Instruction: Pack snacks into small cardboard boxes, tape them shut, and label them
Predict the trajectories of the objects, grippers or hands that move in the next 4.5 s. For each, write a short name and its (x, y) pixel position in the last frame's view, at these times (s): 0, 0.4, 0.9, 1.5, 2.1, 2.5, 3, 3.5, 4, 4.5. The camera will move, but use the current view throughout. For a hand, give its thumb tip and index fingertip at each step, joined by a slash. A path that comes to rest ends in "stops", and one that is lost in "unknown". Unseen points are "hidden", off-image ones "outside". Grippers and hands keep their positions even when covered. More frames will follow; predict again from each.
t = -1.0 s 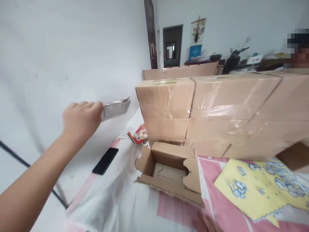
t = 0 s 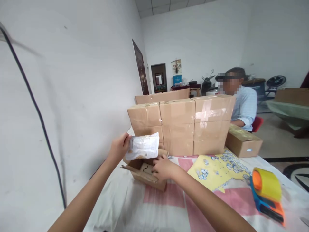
white snack packet: (142, 147) (143, 143) (152, 153) (147, 170) (147, 170) hidden hidden hidden hidden hidden
small cardboard box: (147, 171) (147, 175) (151, 175) (145, 176) (148, 179) (151, 173) (154, 175) (152, 175) (155, 175) (158, 173)
left hand: (130, 137)/(128, 142) (129, 139)/(129, 145) (135, 155)/(133, 161) (131, 163)/(129, 164) (110, 200)/(128, 172) (128, 174)/(126, 173) (133, 170)/(138, 168) (133, 173)/(136, 168) (138, 171)/(140, 167) (141, 170)/(143, 166)
right hand: (154, 174)/(156, 174) (164, 172)/(170, 170) (171, 165)/(172, 154) (166, 169)/(166, 160) (167, 169)/(161, 165) (168, 172)/(167, 155) (170, 169)/(164, 168) (170, 171)/(164, 168) (172, 174)/(168, 165) (174, 170)/(169, 160)

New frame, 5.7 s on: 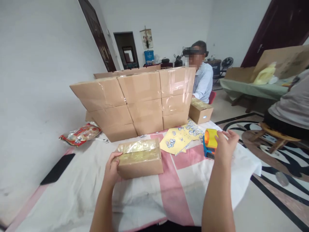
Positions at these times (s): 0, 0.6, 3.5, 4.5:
tape dispenser with yellow roll: (211, 143) hidden (189, 147) (188, 146)
left hand: (118, 158)/(122, 156) (137, 162)/(144, 156) (173, 192)/(178, 192) (173, 190)/(174, 194)

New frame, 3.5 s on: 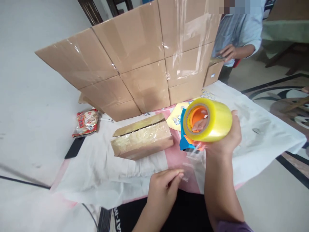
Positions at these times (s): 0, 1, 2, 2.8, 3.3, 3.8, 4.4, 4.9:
tape dispenser with yellow roll: (204, 125) (208, 126) (206, 124) (219, 128) (224, 129) (219, 133) stops
strip of clear tape: (190, 166) (188, 166) (186, 162) (121, 164) (117, 169) (120, 168) (147, 174) (118, 145)
left hand: (181, 175)/(187, 175) (180, 172)/(182, 175) (177, 170)/(179, 178) (115, 172)/(119, 172) (109, 161)/(114, 162) (113, 159)/(119, 160) (145, 165)/(147, 155) (112, 139)/(114, 132)
right hand: (236, 110)/(222, 114) (222, 111)/(205, 115) (209, 115)/(203, 115) unknown

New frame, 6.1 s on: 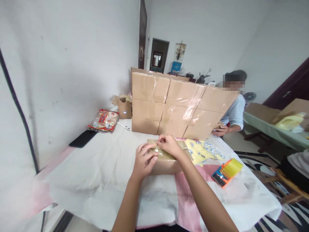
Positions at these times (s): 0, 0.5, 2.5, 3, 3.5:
small cardboard box: (165, 157) (167, 157) (256, 160) (233, 141) (222, 130)
left hand: (155, 156)/(159, 155) (156, 156)/(158, 161) (162, 161)/(167, 161) (171, 162)/(172, 166) (173, 165)/(174, 171)
right hand: (157, 143)/(159, 144) (156, 142)/(160, 133) (289, 179)/(294, 165) (238, 150)/(252, 146) (222, 139)/(230, 131)

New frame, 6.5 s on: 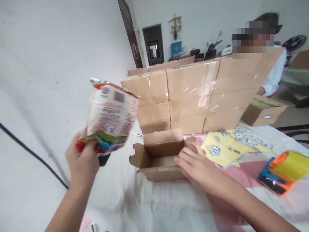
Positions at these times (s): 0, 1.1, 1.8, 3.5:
tape dispenser with yellow roll: (282, 172) (282, 172) (282, 172) (297, 188)
small cardboard box: (163, 158) (167, 172) (172, 173) (166, 172)
right hand: (182, 167)/(173, 163) (197, 178)/(183, 163) (183, 161)/(176, 163) (285, 176)/(280, 175)

